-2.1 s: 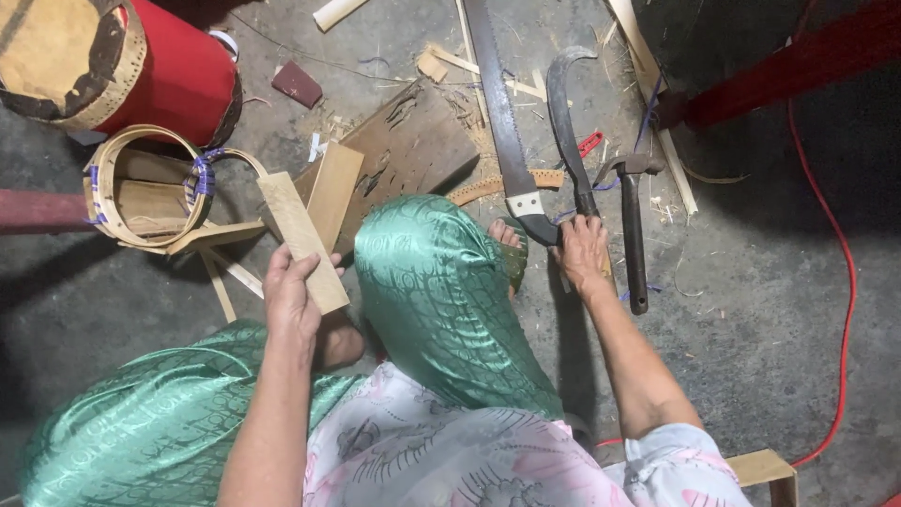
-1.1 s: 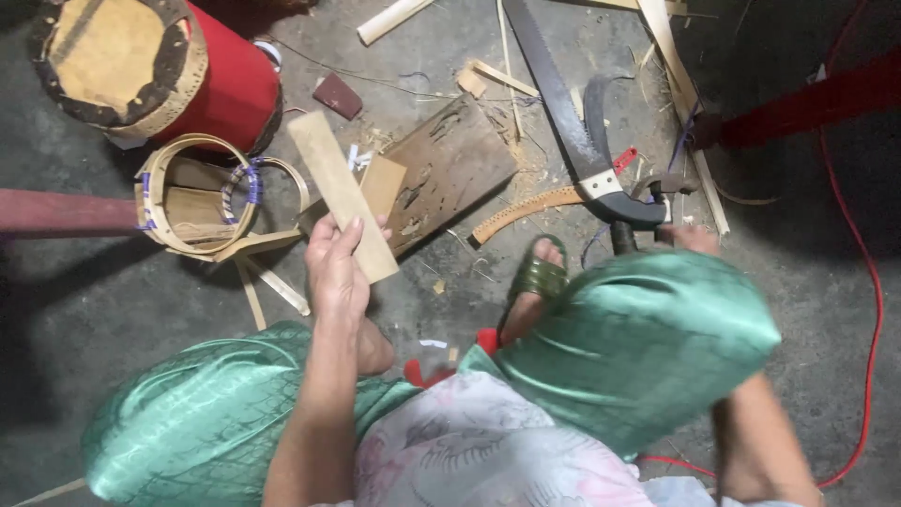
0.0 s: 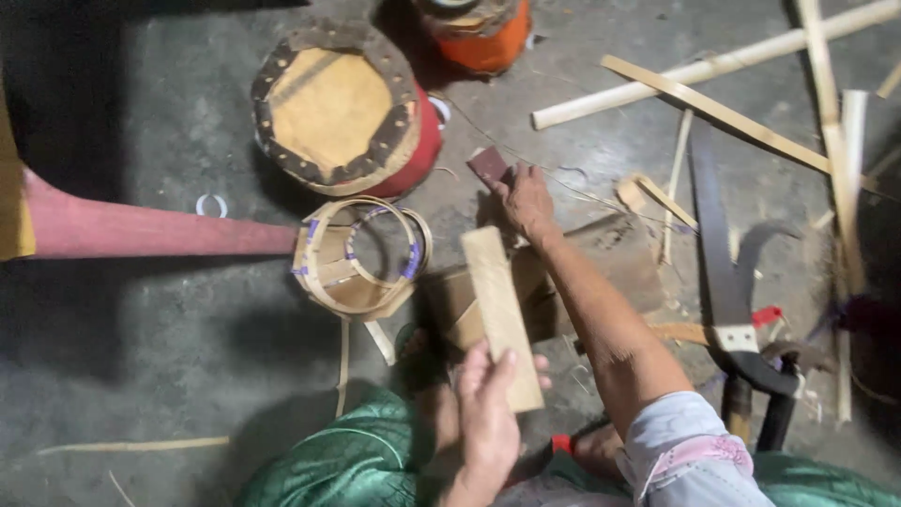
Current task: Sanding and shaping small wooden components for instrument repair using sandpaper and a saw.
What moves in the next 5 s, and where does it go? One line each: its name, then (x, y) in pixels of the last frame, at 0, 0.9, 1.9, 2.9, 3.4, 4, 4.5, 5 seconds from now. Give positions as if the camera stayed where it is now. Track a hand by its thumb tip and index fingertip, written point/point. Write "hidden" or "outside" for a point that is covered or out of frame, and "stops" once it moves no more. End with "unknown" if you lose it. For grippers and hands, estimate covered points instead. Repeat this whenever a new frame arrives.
pale narrow wooden slat: (501, 318) (578, 312) (574, 285) (600, 280) (590, 288) (588, 285) (590, 278) (578, 288)
maroon sandpaper block: (491, 169) (669, 250) (631, 290) (569, 299) (605, 273) (599, 281) (576, 301) (639, 268)
left hand: (514, 353)/(511, 341) (575, 340)/(566, 315) (540, 308)/(531, 289) (548, 317)/(548, 297) (550, 315)/(546, 296) (548, 315)/(548, 293) (532, 311)/(538, 289) (536, 313)/(537, 282)
right hand: (491, 180)/(511, 175) (668, 260)/(694, 248) (633, 312)/(627, 285) (565, 319)/(566, 300) (614, 290)/(611, 276) (599, 302)/(595, 283) (577, 317)/(568, 301) (636, 287)/(634, 267)

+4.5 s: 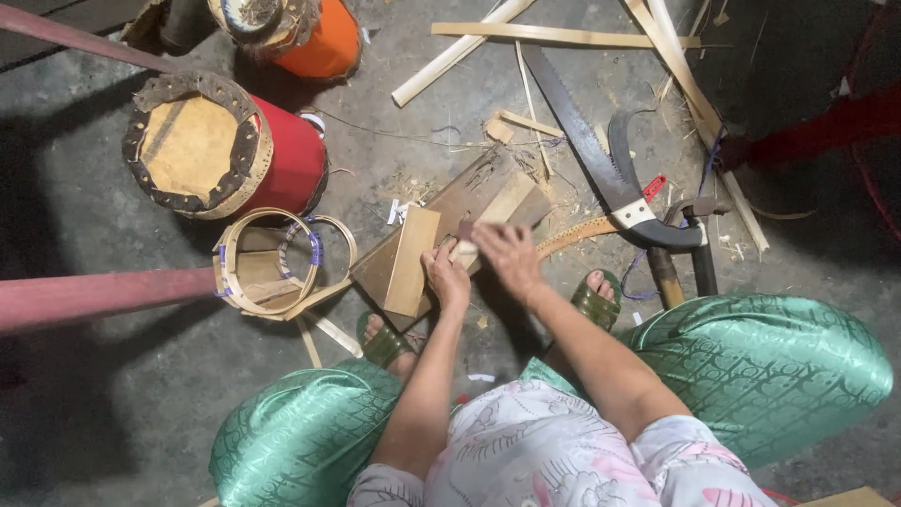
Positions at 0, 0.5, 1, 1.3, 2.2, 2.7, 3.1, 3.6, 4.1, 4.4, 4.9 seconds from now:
maroon sandpaper block: (470, 234) (507, 185) (488, 205) (507, 187) (503, 189) (511, 180) (508, 184) (504, 199) (467, 252) (481, 230) (515, 184)
left hand: (459, 264)/(456, 243) (460, 263)/(448, 236) (461, 263)/(449, 237) (461, 264)/(449, 237) (460, 264)/(449, 238) (471, 261)/(452, 238) (477, 258)/(469, 232) (470, 284)/(473, 258) (468, 298)/(470, 269) stops
right hand: (484, 249)/(470, 238) (519, 203)/(508, 187) (500, 228)/(488, 212) (522, 205)/(508, 189) (524, 209)/(506, 193) (529, 202)/(513, 186) (530, 205)/(511, 187) (525, 220)/(507, 204) (487, 262)/(468, 253) (475, 234)/(483, 241) (519, 178)/(526, 181)

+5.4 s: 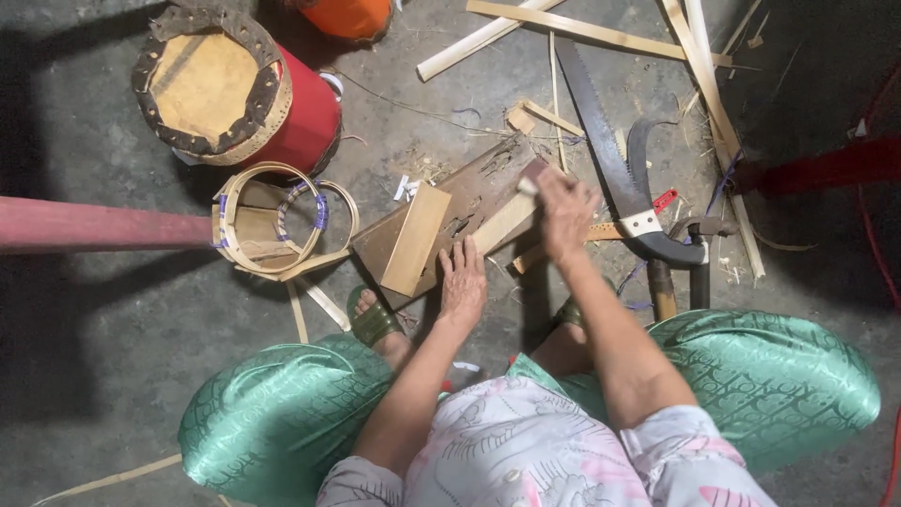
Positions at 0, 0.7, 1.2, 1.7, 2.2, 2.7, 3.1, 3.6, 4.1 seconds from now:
maroon sandpaper block: (535, 176) (543, 173) (542, 175) (513, 196) (495, 218) (504, 208) (566, 195) (585, 209) (534, 178)
left hand: (476, 278)/(477, 255) (477, 280)/(476, 253) (476, 278)/(474, 252) (478, 280)/(473, 250) (477, 275)/(474, 251) (476, 266)/(476, 251) (482, 257)/(479, 243) (467, 235)/(474, 234) (468, 241)/(461, 237)
right hand: (549, 195)/(538, 179) (558, 197)/(548, 177) (557, 202)/(548, 185) (518, 218)/(513, 207) (503, 233)/(497, 222) (517, 222)/(507, 209) (578, 227)/(573, 199) (583, 229)/(581, 205) (554, 196)/(539, 178)

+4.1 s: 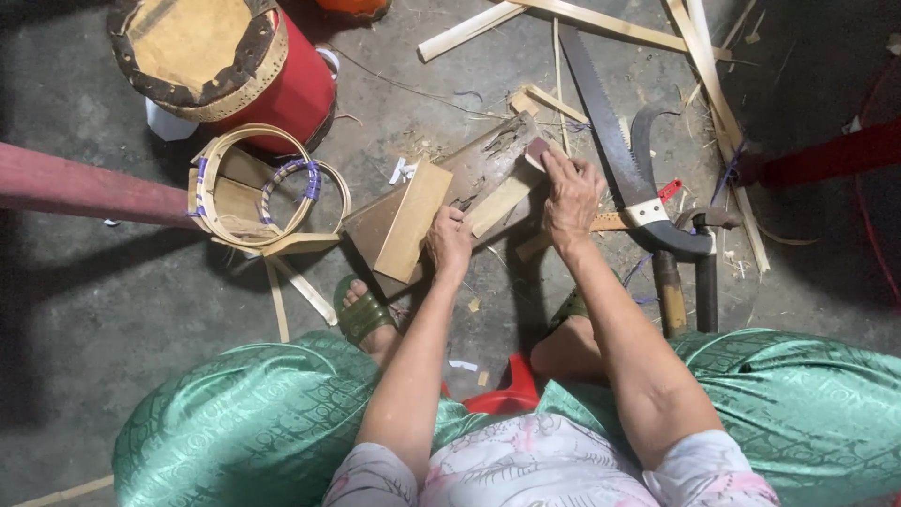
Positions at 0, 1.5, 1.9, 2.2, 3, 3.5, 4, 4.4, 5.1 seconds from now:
pale narrow wooden slat: (503, 199) (519, 184) stops
tan wider wooden slat: (412, 221) (412, 221) (412, 221) (412, 221) (416, 206) (422, 218) (443, 228) (486, 243) (404, 222)
maroon sandpaper block: (541, 155) (498, 194) (489, 196) (504, 184) (604, 215) (549, 276) (538, 282) (545, 273) (504, 283)
left hand: (469, 222)/(461, 218) (471, 222)/(466, 217) (469, 220)/(464, 216) (469, 221)/(464, 216) (434, 205)/(407, 183) (440, 241)/(412, 219) (432, 216)/(433, 213) (473, 223)/(469, 207) (395, 226)/(382, 209)
right hand: (561, 174)/(546, 155) (512, 207)/(500, 195) (512, 209)/(500, 193) (515, 204)/(506, 191) (612, 221)/(617, 205) (554, 281)/(561, 256) (543, 288)/(546, 263) (558, 272)/(555, 258) (514, 279)/(512, 265)

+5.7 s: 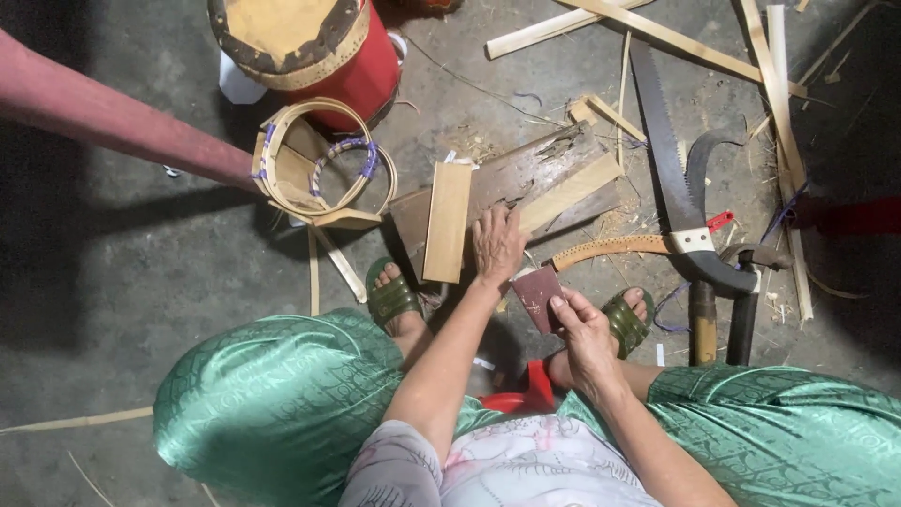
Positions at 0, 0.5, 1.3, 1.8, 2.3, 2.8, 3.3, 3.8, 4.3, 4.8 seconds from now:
pale narrow wooden slat: (565, 196) (557, 203) (556, 206) (564, 200) (565, 198) (571, 196) (557, 186) (564, 178) (555, 182) (557, 183)
maroon sandpaper block: (541, 299) (547, 292) (585, 183) (579, 189) (679, 191) (648, 206) (613, 182) (531, 195) (581, 158) (589, 153)
left hand: (527, 237)/(516, 213) (512, 232)/(511, 216) (502, 224)/(501, 220) (503, 224)/(502, 218) (511, 227)/(505, 211) (528, 237)/(526, 235) (513, 215)/(518, 201) (508, 212)/(510, 199) stops
right hand: (548, 299)/(546, 285) (555, 292)/(553, 281) (587, 203)/(581, 188) (580, 205)/(572, 198) (679, 216)/(679, 189) (653, 216)/(659, 198) (628, 197)/(625, 177) (553, 200)/(545, 189) (590, 178)/(583, 163) (593, 173)/(586, 156)

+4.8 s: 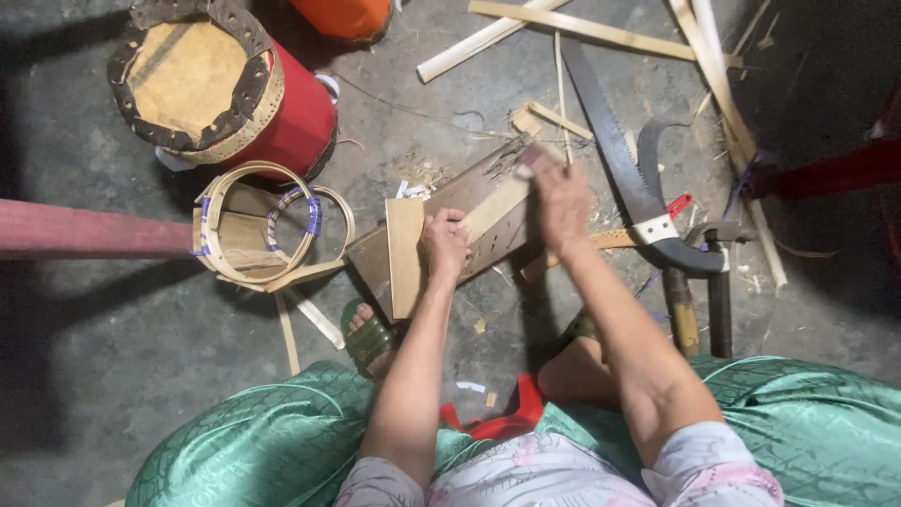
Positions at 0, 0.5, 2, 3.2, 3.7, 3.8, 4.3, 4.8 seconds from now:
pale narrow wooden slat: (504, 199) (509, 193) (506, 194) (506, 185) (509, 181) (498, 192) stops
maroon sandpaper block: (532, 161) (572, 157) (527, 214) (566, 160) (473, 206) (490, 180) (546, 138) (775, 69)
left hand: (463, 233)/(462, 218) (466, 233)/(463, 220) (482, 240)/(470, 215) (473, 234)/(473, 220) (461, 227)/(456, 219) (461, 228)/(455, 219) (462, 228)/(455, 220) (447, 226)/(450, 219)
right hand: (541, 180)/(529, 165) (575, 183)/(573, 146) (540, 248)/(524, 223) (592, 162)/(566, 142) (487, 225)/(477, 217) (509, 197)/(498, 187) (558, 161)/(540, 152) (814, 80)/(805, 57)

